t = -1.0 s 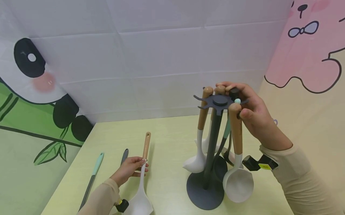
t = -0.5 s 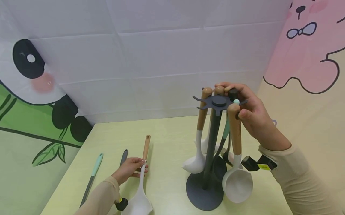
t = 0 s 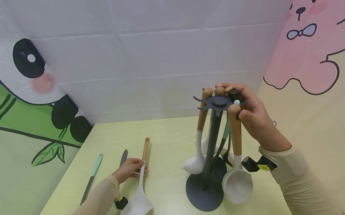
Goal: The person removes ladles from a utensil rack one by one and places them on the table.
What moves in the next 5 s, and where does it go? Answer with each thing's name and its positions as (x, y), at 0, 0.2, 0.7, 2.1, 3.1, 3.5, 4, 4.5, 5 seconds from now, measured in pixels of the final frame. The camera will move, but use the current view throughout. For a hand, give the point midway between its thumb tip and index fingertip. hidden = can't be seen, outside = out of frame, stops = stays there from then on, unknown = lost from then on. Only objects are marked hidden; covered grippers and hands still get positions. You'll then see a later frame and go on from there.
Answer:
left hand: (142, 164) (142, 164) (141, 165) (141, 166) (133, 147) (145, 141) (171, 146) (188, 151) (209, 158)

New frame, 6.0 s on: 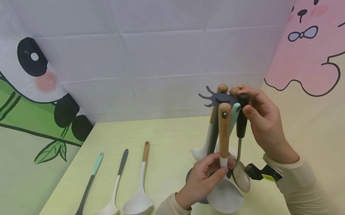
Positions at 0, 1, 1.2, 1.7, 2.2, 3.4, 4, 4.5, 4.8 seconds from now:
white ladle with wooden handle: (224, 161) (221, 160) (221, 160) (220, 157) (221, 157) (219, 161) (213, 163) (209, 165) (204, 166)
left hand: (224, 163) (222, 164) (222, 164) (221, 162) (221, 161) (220, 168) (214, 169) (209, 173) (204, 173)

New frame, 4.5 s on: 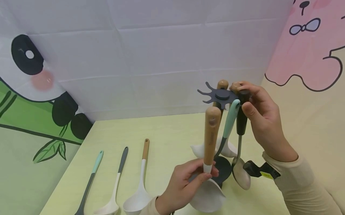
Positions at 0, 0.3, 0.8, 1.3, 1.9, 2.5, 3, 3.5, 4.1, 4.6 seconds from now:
white ladle with wooden handle: (208, 165) (203, 165) (193, 163) (186, 162) (179, 160) (175, 158) (172, 158) (169, 158) (167, 160) (167, 161)
left hand: (209, 170) (203, 170) (193, 166) (186, 164) (179, 159) (175, 155) (172, 152) (168, 150) stops

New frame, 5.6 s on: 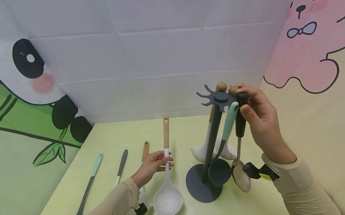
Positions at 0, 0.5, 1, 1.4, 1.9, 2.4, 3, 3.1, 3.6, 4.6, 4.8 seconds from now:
white ladle with wooden handle: (167, 167) (167, 167) (167, 170) (167, 171) (167, 172) (167, 173) (166, 174) stops
left hand: (166, 156) (165, 156) (166, 158) (166, 160) (165, 161) (165, 162) (165, 164) (165, 164) (164, 165) stops

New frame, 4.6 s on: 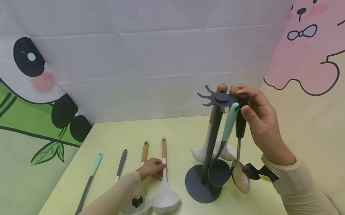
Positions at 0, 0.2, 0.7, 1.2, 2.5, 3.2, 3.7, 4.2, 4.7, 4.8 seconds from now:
white ladle with wooden handle: (164, 176) (165, 177) (165, 201) stops
dark ladle with mint handle: (222, 145) (222, 145) (222, 145) (222, 145) (222, 145) (222, 146) (222, 146) (226, 147) (233, 150) (236, 151)
left hand: (161, 167) (161, 166) (161, 147) (172, 123) (204, 97) (206, 98) (205, 97) (204, 96) (202, 94) (202, 94)
right hand: (234, 100) (234, 99) (236, 98) (246, 100) (217, 153) (210, 152) (210, 153) (211, 153) (213, 156) (214, 157)

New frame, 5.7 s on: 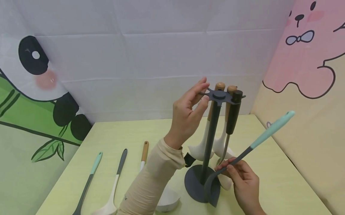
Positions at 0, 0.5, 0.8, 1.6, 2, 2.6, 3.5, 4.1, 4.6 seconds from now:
dark ladle with mint handle: (246, 152) (247, 155) (248, 156) (252, 154) (253, 153) (250, 153) (243, 157) (240, 163) (239, 166)
left hand: (202, 92) (200, 91) (199, 90) (196, 88) (195, 88) (194, 89) (199, 92) (201, 94) (202, 94)
right hand: (221, 163) (225, 165) (227, 166) (236, 162) (239, 160) (238, 158) (234, 159) (233, 165) (232, 167)

